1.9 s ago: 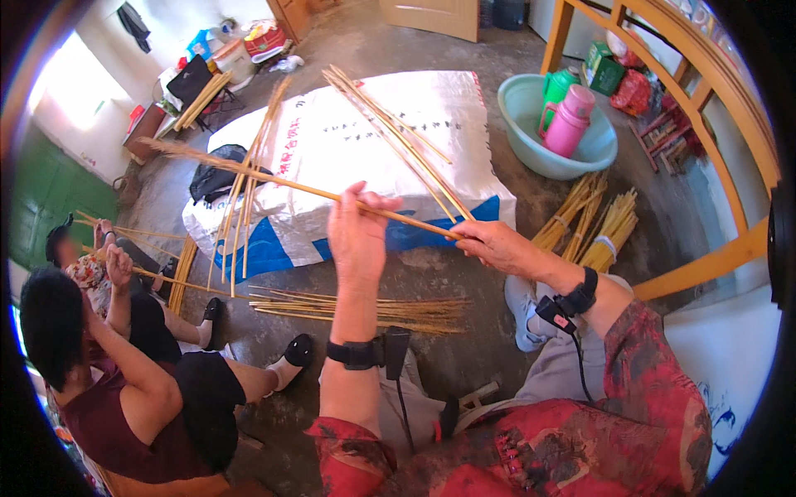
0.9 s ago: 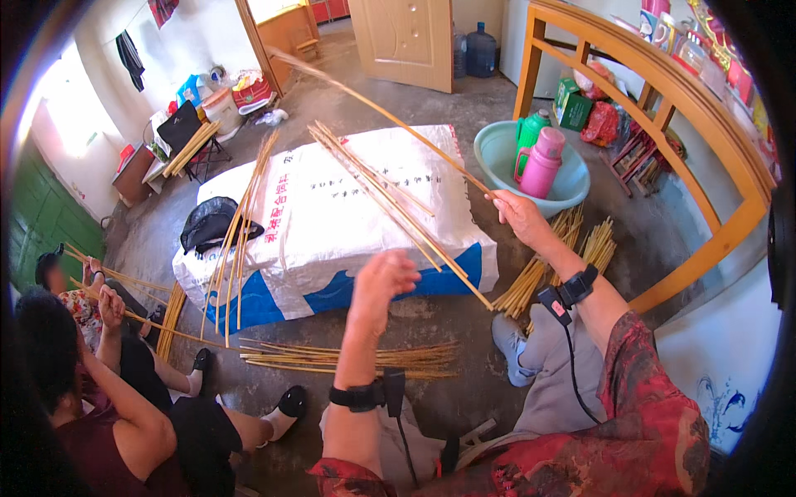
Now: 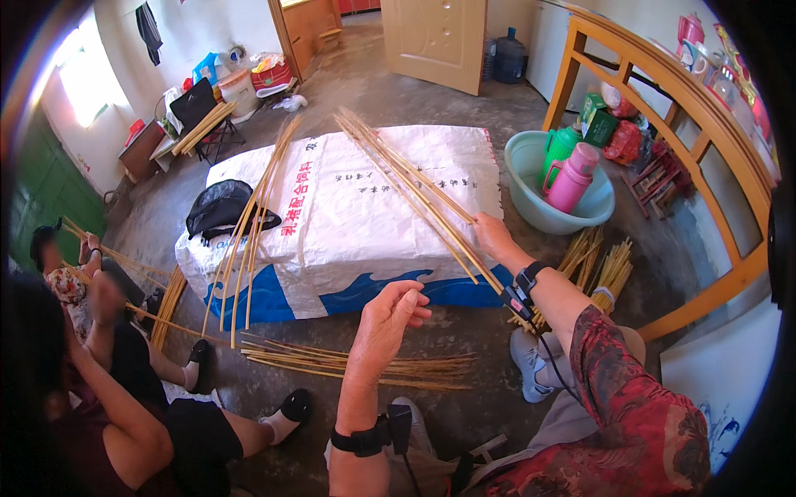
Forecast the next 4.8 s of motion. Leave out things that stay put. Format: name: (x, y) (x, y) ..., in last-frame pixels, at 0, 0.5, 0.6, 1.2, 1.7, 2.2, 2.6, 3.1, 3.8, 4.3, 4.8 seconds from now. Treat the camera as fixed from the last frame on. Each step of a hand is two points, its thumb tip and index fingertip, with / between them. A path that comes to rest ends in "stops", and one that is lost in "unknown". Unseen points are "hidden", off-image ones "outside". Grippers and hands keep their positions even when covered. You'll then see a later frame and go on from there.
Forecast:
dried sorghum stalk with slim head: (435, 189) (431, 193) (430, 194) (460, 221) stops
dried sorghum stalk with bushy head: hidden hidden hidden hidden hidden hidden hidden (384, 384) (393, 385) (417, 360) (372, 322)
left hand: (411, 294)/(420, 289) (371, 293)/(383, 287) (362, 293)/(375, 287) (336, 287)/(354, 280) (296, 305)/(318, 291) (301, 314)/(320, 296) (315, 314)/(335, 297) (315, 315)/(334, 300) (381, 309)/(394, 305) (473, 348)/(467, 328) (386, 288)/(397, 278)
right hand: (474, 225)/(472, 220) (469, 229)/(468, 222) (469, 228)/(468, 221) (419, 293)/(414, 284) (454, 358)/(451, 356) (441, 359)/(439, 357) (442, 365)/(438, 362) (435, 389)/(431, 386) (436, 387)/(439, 387) (501, 325)/(495, 312) (491, 336)/(479, 329)

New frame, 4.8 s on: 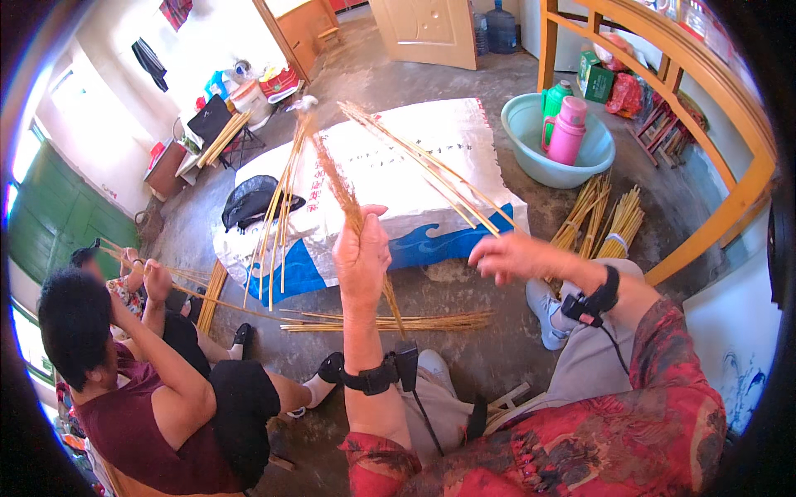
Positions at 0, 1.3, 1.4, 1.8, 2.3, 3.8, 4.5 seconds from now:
dried sorghum stalk with bushy head: (369, 248) (379, 304) (382, 303) (457, 283) (457, 301) (470, 321) (477, 329)
left hand: (376, 219)/(386, 214) (220, 318)/(255, 282) (232, 328)/(270, 298) (188, 376)/(216, 335) (384, 274)/(409, 267) (414, 297)/(418, 278) (413, 297)/(413, 293)
right hand: (482, 266)/(473, 263) (465, 304)/(453, 289) (477, 300)/(465, 282) (486, 280)/(475, 262) (531, 327)/(525, 322) (480, 323)/(470, 323) (484, 342)/(483, 331)

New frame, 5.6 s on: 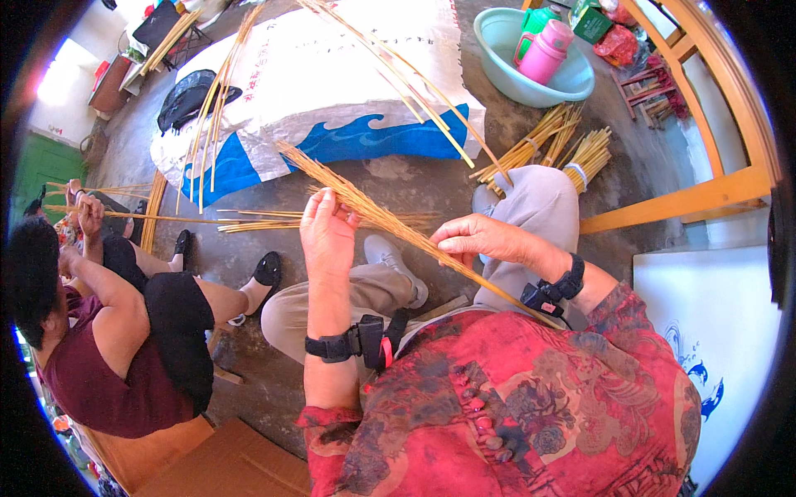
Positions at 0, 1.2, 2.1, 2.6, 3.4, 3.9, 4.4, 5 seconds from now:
dried sorghum stalk with bushy head: (429, 247) (413, 232) (427, 239) (423, 232) (415, 225) (417, 223) (418, 218) (421, 216)
left hand: (327, 195)/(329, 189) (406, 228)/(408, 226) (408, 231)/(410, 221) (421, 234)/(422, 223) (412, 225)/(415, 219) (408, 223)/(412, 220) (410, 219)/(411, 216) (411, 219)/(413, 213)
right hand: (443, 245)/(429, 248) (426, 237)/(423, 239) (438, 240)/(431, 239) (437, 234)/(430, 234) (426, 229)/(428, 227) (430, 222)/(426, 223) (431, 223)/(430, 222) (426, 208)/(425, 208)

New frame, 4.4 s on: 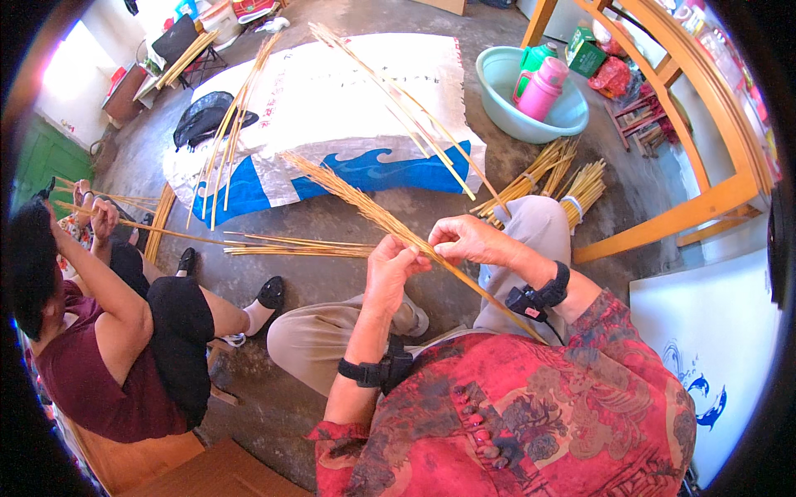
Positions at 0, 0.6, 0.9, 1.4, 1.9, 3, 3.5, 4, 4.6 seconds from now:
left hand: (415, 247)/(416, 244) (416, 247)/(418, 241) (414, 247)/(414, 240) (415, 239)/(415, 238) (415, 240)/(413, 236) (414, 238)/(418, 233) (417, 237)/(420, 233) (419, 241)/(425, 234) (395, 218)/(396, 216)
right hand: (435, 250)/(433, 250) (430, 236)/(429, 236) (430, 239)/(426, 238) (429, 241)/(426, 239) (430, 240)/(426, 241) (432, 241)/(428, 239) (422, 229)/(421, 227) (423, 234)/(419, 232) (409, 221)/(405, 218)

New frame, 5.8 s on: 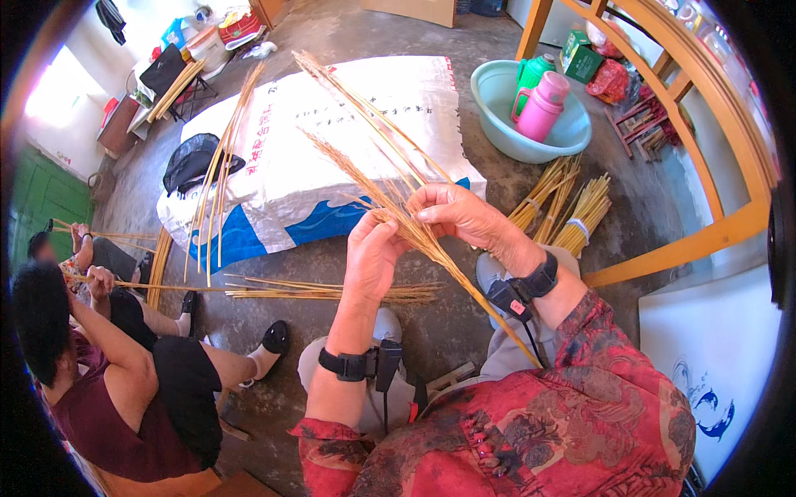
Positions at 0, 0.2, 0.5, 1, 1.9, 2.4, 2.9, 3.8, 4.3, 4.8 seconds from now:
left hand: (394, 221)/(400, 210) (399, 222)/(404, 209) (398, 222)/(403, 212) (384, 226)/(391, 217) (378, 225)/(382, 213) (380, 226)/(384, 214) stops
right hand: (420, 212)/(415, 211) (423, 214)/(418, 214) (421, 218)/(417, 218) (419, 214)/(412, 220) (414, 224)/(409, 227) (409, 221)/(404, 227) (401, 239)/(398, 234) (409, 229)/(408, 233) (413, 225)/(411, 227) (408, 232)/(409, 233)

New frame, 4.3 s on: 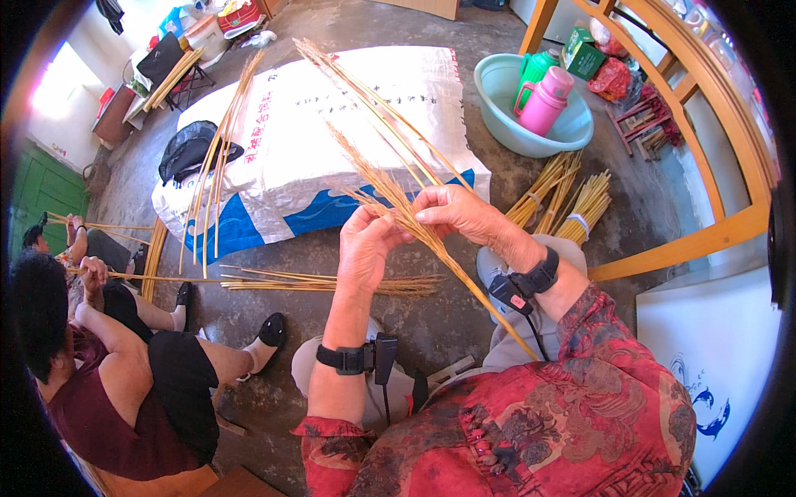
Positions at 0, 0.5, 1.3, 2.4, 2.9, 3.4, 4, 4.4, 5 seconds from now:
dried sorghum stalk with bushy head: (435, 246) (432, 249) (428, 250) (422, 254) (427, 255) (433, 253) (426, 260) stops
left hand: (388, 213)/(390, 209) (388, 213)/(392, 206) (385, 216)/(391, 208) (373, 215)/(380, 206) (381, 216)/(386, 208) (380, 218)/(385, 211) (378, 214)/(382, 211) (371, 214)/(377, 207) (378, 217)/(379, 207)
right hand: (418, 215)/(416, 217) (414, 222)/(414, 223) (409, 220)/(406, 220) (405, 229)/(401, 227) (397, 224)/(397, 222) (404, 209)/(400, 213) (397, 226)/(398, 226) stops

